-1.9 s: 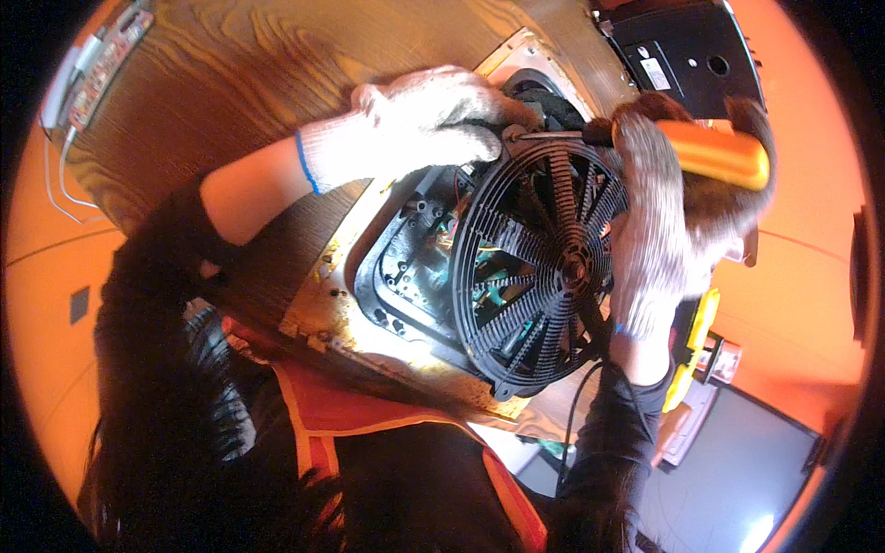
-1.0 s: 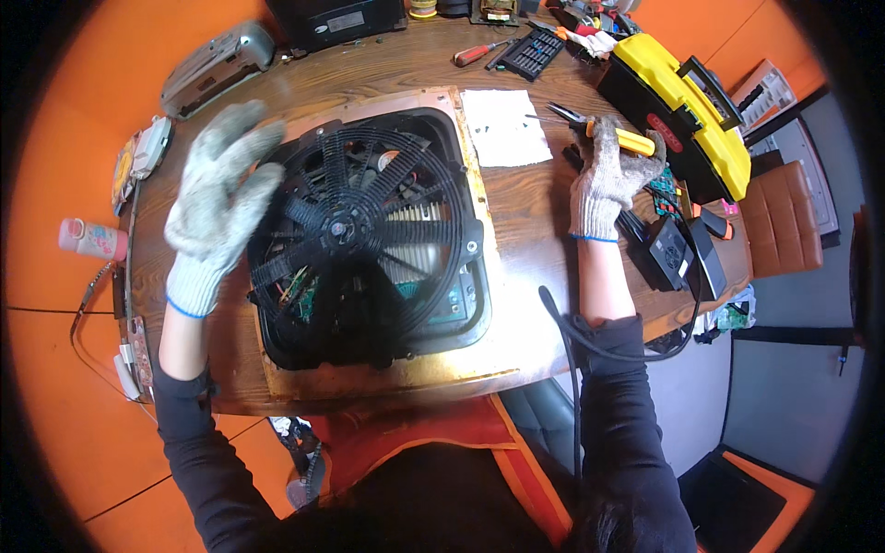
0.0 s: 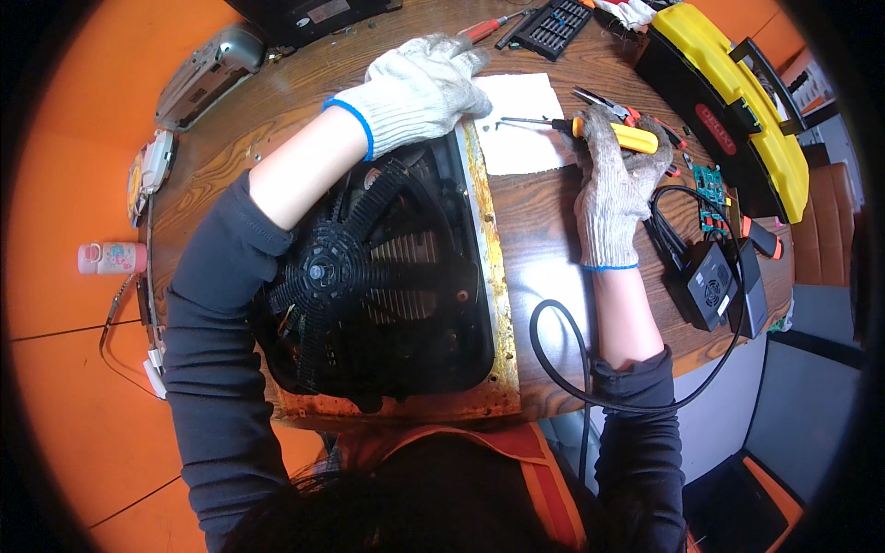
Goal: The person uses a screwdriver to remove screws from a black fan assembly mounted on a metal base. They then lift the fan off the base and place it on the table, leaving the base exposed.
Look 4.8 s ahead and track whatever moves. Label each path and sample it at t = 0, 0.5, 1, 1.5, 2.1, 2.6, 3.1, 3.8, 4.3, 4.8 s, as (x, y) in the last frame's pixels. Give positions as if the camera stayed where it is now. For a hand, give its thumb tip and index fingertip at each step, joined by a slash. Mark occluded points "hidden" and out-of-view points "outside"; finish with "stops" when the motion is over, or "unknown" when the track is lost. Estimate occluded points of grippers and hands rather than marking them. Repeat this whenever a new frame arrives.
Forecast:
yellow-handled screwdriver: (589, 130) (584, 127) (591, 123) (598, 117) (583, 119) (571, 115) (589, 100) (583, 132) (376, 125) (468, 235)
left hand: (456, 105)/(481, 99) (459, 111)/(479, 102) (458, 106)/(464, 76) (481, 107)/(483, 88) (474, 118)/(478, 88) (461, 113)/(467, 80) (232, 241)/(186, 161) (286, 383)/(223, 351) (283, 339)/(242, 305) (278, 337)/(251, 308)
right hand: (594, 123)/(637, 118) (587, 124)/(636, 115) (606, 120)/(636, 112) (619, 118)/(633, 111) (608, 118)/(622, 102) (596, 119)/(620, 98) (612, 102)/(624, 96) (639, 133)/(614, 72) (341, 125)/(399, 6) (416, 241)/(515, 68)

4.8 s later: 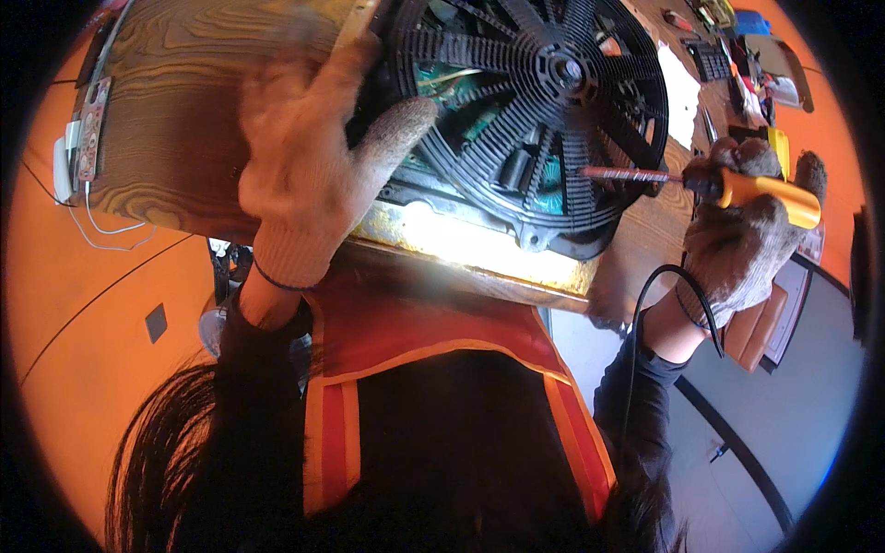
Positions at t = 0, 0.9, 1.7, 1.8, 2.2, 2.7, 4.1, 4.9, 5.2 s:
yellow-handled screwdriver: (722, 187) (672, 269) (664, 243) (664, 245) (673, 270) (657, 281) (659, 257) (659, 245) (658, 250)
left hand: (429, 121)/(390, 62) (499, 242)/(502, 192) (512, 250)/(505, 232) (521, 247)/(516, 234) (517, 239)/(502, 238) (527, 241)/(506, 234) stops
right hand: (760, 197)/(785, 166) (706, 291)/(753, 256) (685, 263)/(675, 239) (682, 267)/(683, 246) (692, 296)/(732, 255) (697, 351)/(715, 256) (683, 260)/(686, 167) (657, 266)/(699, 181) (639, 256)/(753, 198)

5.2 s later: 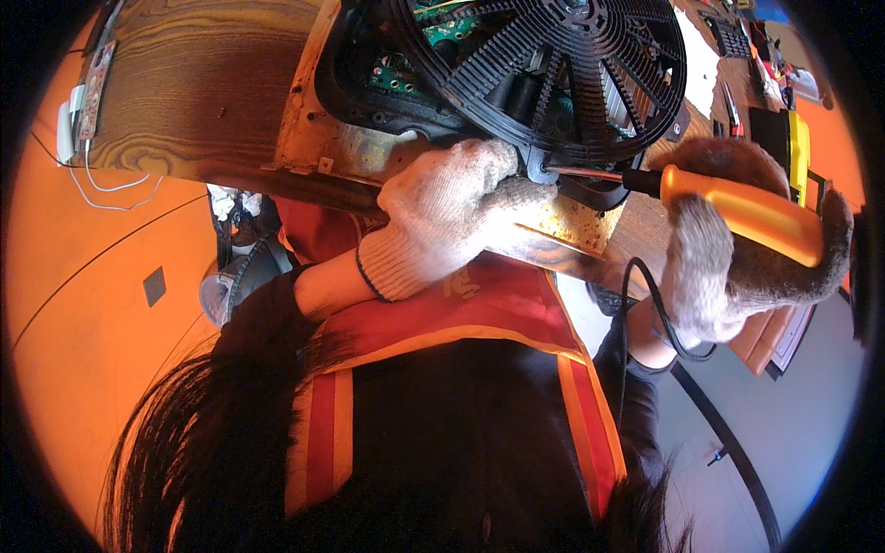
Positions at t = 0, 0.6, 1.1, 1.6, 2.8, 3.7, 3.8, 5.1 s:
yellow-handled screwdriver: (680, 189) (677, 189) (681, 194) (698, 210) (675, 190) (678, 220) (697, 215) (690, 210)
right hand: (657, 194)/(783, 139) (656, 191)/(773, 129) (661, 191)/(771, 140) (672, 194)/(776, 157) (652, 200)/(822, 168) (650, 191)/(807, 223) (679, 194)/(816, 228) (683, 211)/(727, 169)

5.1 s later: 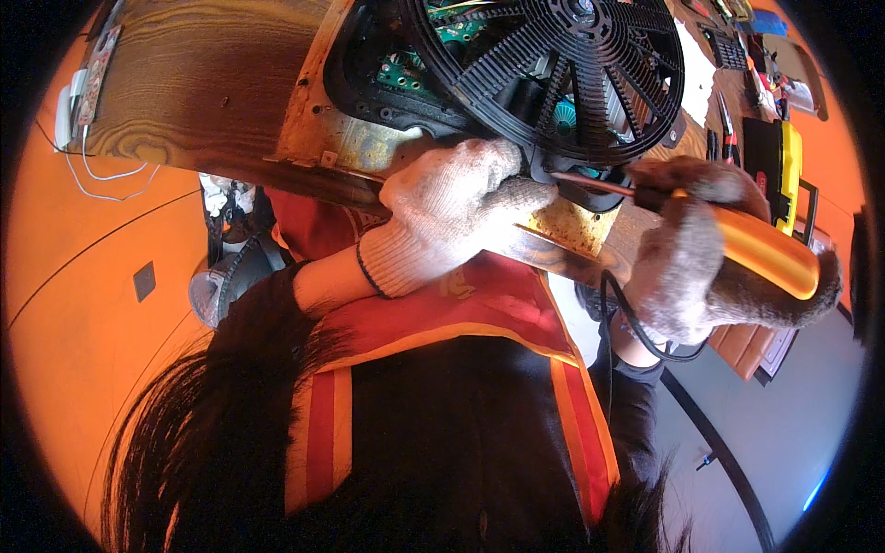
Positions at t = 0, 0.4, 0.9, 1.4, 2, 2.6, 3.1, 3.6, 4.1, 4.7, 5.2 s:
yellow-handled screwdriver: (687, 212) (688, 215) (665, 218) (674, 192) (682, 191) (679, 189) (674, 201) (676, 203) (682, 219) (660, 236) (667, 215)
right hand: (681, 212)/(722, 174) (694, 203)/(777, 209) (610, 249)/(648, 147) (642, 213)/(716, 124) (679, 185)/(814, 180) (674, 202)/(825, 196) (668, 227)/(812, 199) (694, 196)/(819, 225) (684, 198)/(807, 234) (633, 235)/(659, 162) (643, 245)/(671, 152)

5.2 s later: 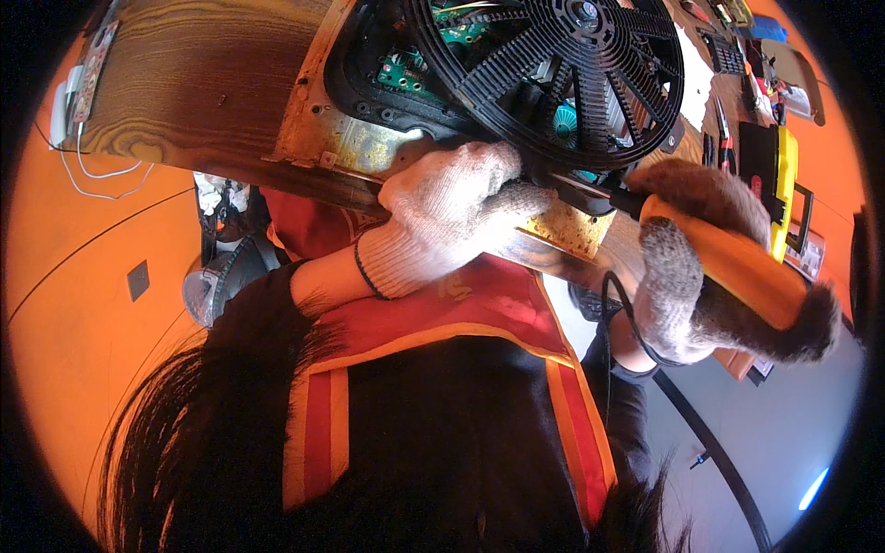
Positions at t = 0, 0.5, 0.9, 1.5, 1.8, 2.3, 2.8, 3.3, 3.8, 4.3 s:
yellow-handled screwdriver: (666, 221) (681, 199) (709, 223) (670, 218) (676, 207) (676, 232) (696, 184) (688, 148) (694, 149) (714, 168)
small dark screw: hidden (550, 174) (547, 173) hidden hidden hidden hidden hidden hidden (585, 150)
left hand: (537, 201)/(503, 191) (532, 198)/(502, 191) (532, 194)/(506, 187) (534, 198)/(501, 194) (533, 197)/(500, 194) (550, 196)/(506, 176) (503, 195)/(520, 167) (531, 143)/(512, 129) (526, 153)/(509, 119) (517, 168)/(493, 151)
right hand: (643, 251)/(672, 159) (664, 202)/(807, 202) (716, 205)/(813, 228) (648, 226)/(805, 235) (672, 210)/(821, 214) (646, 205)/(806, 193) (646, 188)/(794, 129) (652, 134)/(777, 111) (649, 127)/(790, 102) (761, 183)/(804, 177)

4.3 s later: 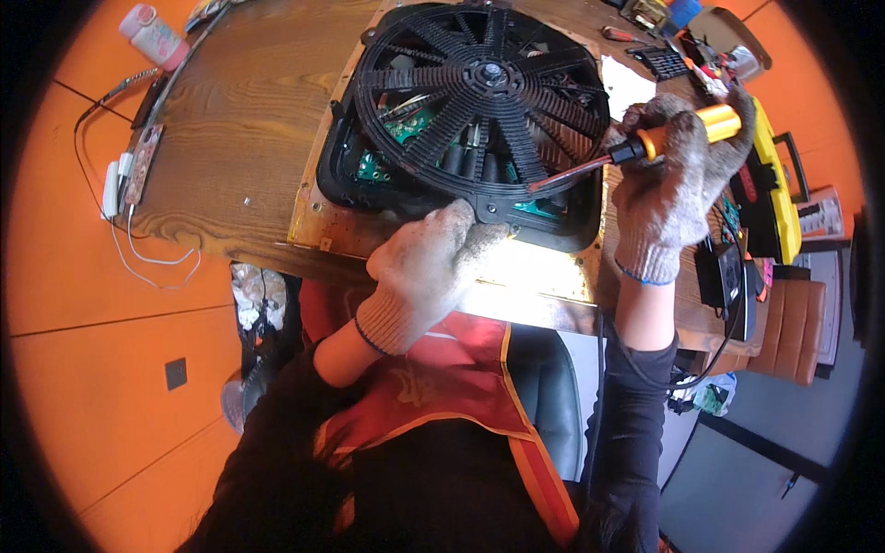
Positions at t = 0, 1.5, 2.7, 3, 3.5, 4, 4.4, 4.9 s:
yellow-handled screwdriver: (647, 144) (619, 155) (554, 224) (648, 109) (664, 113) (643, 105) (607, 101) (680, 105)
small dark screw: (528, 188) (497, 228) hidden hidden hidden hidden hidden hidden
left hand: (493, 236)/(469, 226) (487, 246)/(486, 197) (488, 269)/(520, 185) (397, 246)/(399, 178) (316, 265)/(308, 226) (316, 255)/(304, 223) (326, 239)/(314, 210) (320, 245)/(296, 221)
right hand: (683, 119)/(731, 90) (661, 125)/(687, 84) (539, 242)/(547, 176) (637, 110)/(646, 106) (649, 108)/(660, 111) (627, 105)/(639, 98) (601, 107)/(610, 97) (658, 94)/(670, 83)

